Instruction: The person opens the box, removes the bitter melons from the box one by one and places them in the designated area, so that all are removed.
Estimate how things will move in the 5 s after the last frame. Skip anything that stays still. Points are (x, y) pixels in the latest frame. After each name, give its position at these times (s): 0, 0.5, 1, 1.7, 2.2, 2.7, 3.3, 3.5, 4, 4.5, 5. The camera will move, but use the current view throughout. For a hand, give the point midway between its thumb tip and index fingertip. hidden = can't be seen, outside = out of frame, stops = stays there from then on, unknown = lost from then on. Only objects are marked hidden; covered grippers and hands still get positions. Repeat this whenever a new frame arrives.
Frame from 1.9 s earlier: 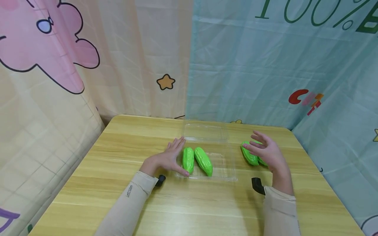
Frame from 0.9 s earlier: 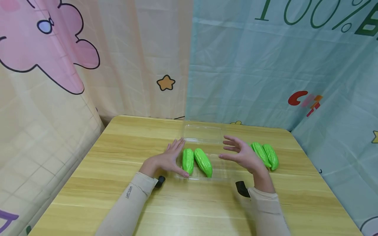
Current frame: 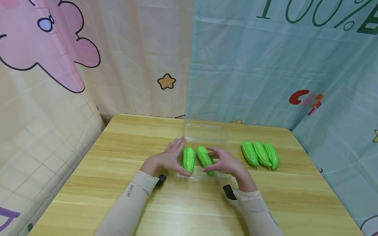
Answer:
green bitter melon: (204, 160) (204, 157) (205, 158) (212, 148) (228, 141) (242, 139) (257, 137) (263, 137) (274, 142) (286, 149) (283, 155)
right hand: (203, 159) (203, 161) (205, 160) (212, 150) (230, 143) (244, 141) (259, 138) (266, 139) (280, 145) (291, 153) (289, 160)

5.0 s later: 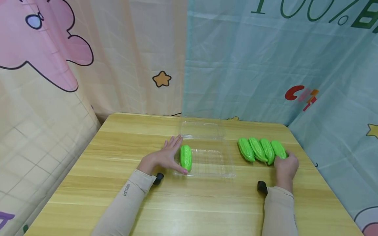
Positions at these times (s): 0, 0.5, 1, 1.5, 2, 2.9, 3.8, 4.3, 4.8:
right hand: (284, 155) (287, 151) (283, 151) (285, 151) (286, 139) (221, 138) (189, 157) (187, 158) (185, 160)

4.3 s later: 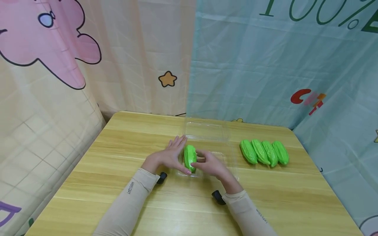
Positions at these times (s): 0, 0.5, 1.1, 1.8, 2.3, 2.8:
green bitter melon: (190, 158) (192, 158) (192, 156) (208, 143) (227, 139) (237, 144)
right hand: (191, 158) (189, 161) (193, 159) (209, 147) (228, 142) (239, 148)

